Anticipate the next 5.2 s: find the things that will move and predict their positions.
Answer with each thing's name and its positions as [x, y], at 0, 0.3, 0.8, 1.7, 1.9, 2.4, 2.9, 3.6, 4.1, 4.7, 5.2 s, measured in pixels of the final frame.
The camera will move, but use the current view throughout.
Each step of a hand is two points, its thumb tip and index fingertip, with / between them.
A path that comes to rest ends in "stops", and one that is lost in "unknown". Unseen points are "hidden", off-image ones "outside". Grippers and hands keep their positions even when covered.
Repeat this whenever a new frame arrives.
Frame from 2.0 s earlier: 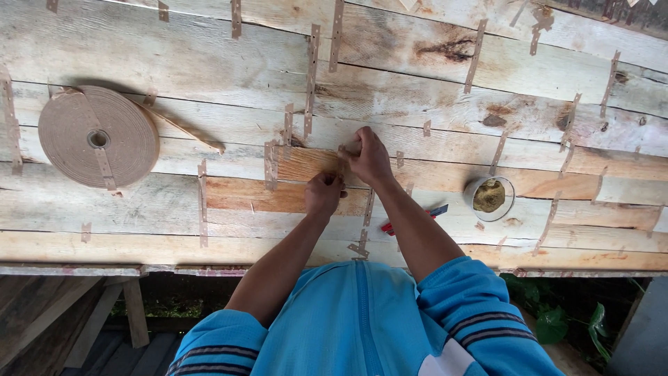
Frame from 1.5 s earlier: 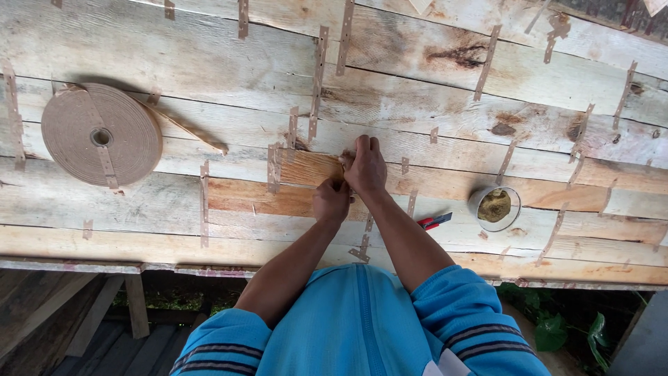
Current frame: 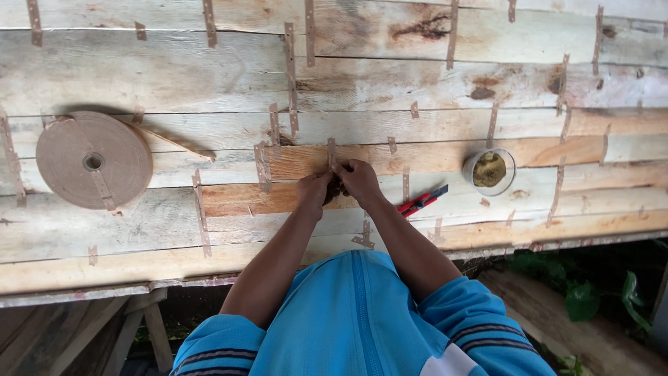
red utility knife: [421, 202] [421, 202] [398, 196] [392, 179] [396, 180] hidden hidden [358, 169] [357, 166] [347, 147] [344, 141]
left hand: [338, 172]/[335, 180] [334, 182]/[331, 182] [328, 179]/[330, 166] [323, 178]/[330, 163] [321, 176]/[328, 162] [318, 180]/[328, 167] [316, 176]/[325, 173] [319, 193]/[324, 190] [329, 172]/[322, 157] [329, 168]/[320, 158] [327, 174]/[323, 162]
right hand: [334, 164]/[337, 170] [394, 178]/[408, 182] [391, 195]/[406, 189] [345, 161]/[337, 155] [352, 164]/[339, 156] [336, 158]/[345, 146] [335, 153]/[340, 146] [337, 145]/[346, 144] [339, 154]/[344, 149] stops

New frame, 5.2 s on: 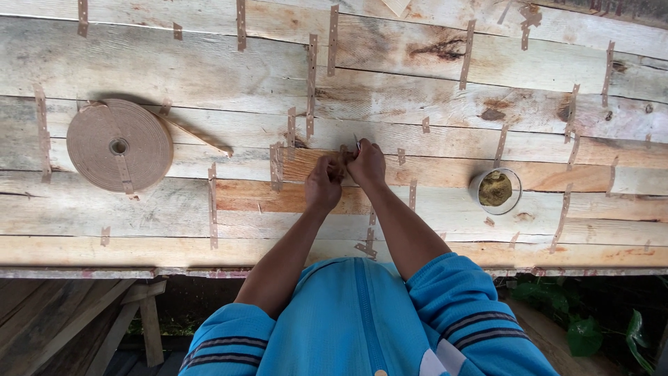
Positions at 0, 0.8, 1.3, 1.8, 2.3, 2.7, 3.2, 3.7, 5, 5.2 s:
red utility knife: [357, 147] [361, 192] [364, 226] [359, 220] [345, 203] [351, 209] [358, 215] stops
short strip of brown paper tape: [343, 162] [333, 186] [341, 205] [331, 225] [300, 222] [276, 220] [246, 217] [231, 217] stops
left hand: [338, 178]/[335, 165] [336, 192]/[319, 171] [353, 221]/[339, 196] [341, 225]/[332, 208] [314, 241]/[321, 238] [292, 225]/[296, 220] [242, 216]/[233, 195] [229, 218]/[224, 195] [238, 220]/[238, 199] [234, 219]/[232, 196]
right hand: [350, 155]/[357, 156] [345, 190]/[353, 184] [343, 198]/[346, 199] [357, 210]/[355, 209] [339, 220]/[344, 218] [316, 224]/[322, 216] [243, 218]/[250, 211] [231, 220]/[236, 211] [236, 215]/[238, 215] [233, 212]/[236, 213]

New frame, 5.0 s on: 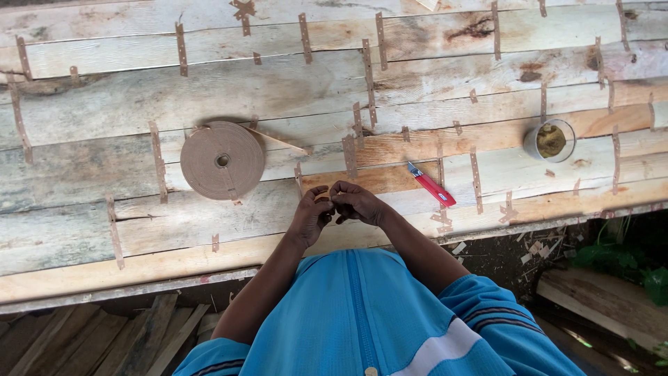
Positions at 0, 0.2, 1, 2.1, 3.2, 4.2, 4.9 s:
short strip of brown paper tape: [328, 200] [327, 202] [335, 199] [382, 193] [390, 185] [409, 162] [412, 160]
left hand: [333, 203]/[326, 188] [329, 203]/[321, 186] [336, 202]/[326, 183] [360, 194]/[363, 185] [368, 174]/[366, 172] [383, 185]/[395, 164] [382, 184]/[393, 166]
right hand: [333, 198]/[335, 197] [330, 196]/[333, 196] [339, 196]/[339, 199] [392, 190]/[388, 191] [395, 180]/[404, 176] [405, 162]/[414, 160] [403, 158]/[425, 154]

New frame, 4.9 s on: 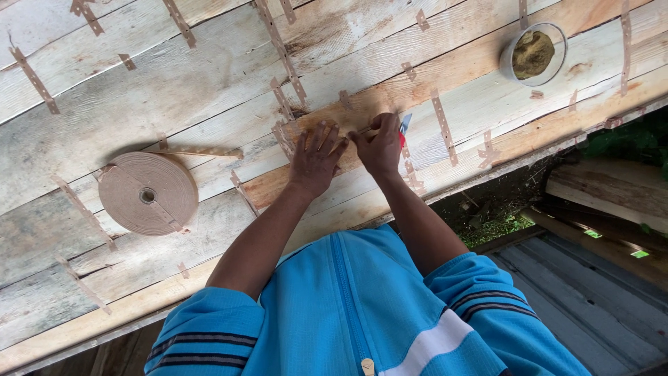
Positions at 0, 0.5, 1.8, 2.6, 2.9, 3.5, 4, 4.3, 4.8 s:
short strip of brown paper tape: [363, 134] hidden hidden [359, 163] [354, 182] [379, 181] [399, 180] [450, 151] hidden
left hand: [337, 167]/[345, 143] [332, 168]/[344, 148] [336, 179]/[341, 156] [355, 160]/[356, 154] [352, 177]/[353, 178] [366, 209]/[361, 209] [399, 188]/[399, 181] [455, 152]/[439, 142] [513, 92]/[480, 87]
right hand: [353, 133]/[376, 123] [361, 128]/[383, 122] [344, 137]/[372, 124] [360, 166]/[363, 169] [359, 185]/[360, 187] [382, 198]/[378, 198] [402, 176]/[402, 175] [458, 142]/[454, 144] [541, 73]/[538, 75]

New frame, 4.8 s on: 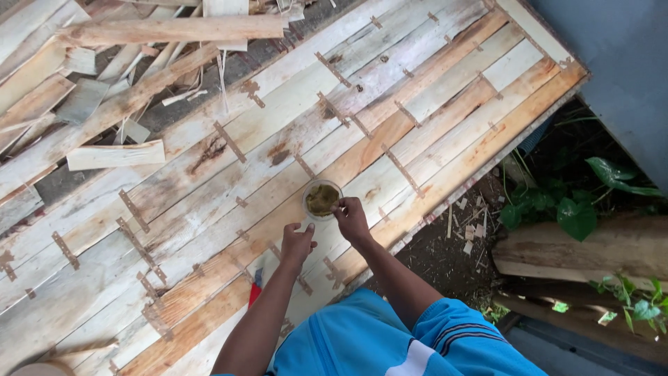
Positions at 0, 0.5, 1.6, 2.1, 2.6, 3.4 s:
clear plastic cup with sponge: [323, 200] [325, 199] [253, 270] [187, 346] outside outside
left hand: [311, 225]/[298, 226] [317, 214]/[315, 218] [242, 304]/[247, 302] outside outside outside
right hand: [333, 205]/[335, 205] [339, 200]/[335, 197] [261, 266]/[260, 261] [193, 342]/[191, 340] outside outside

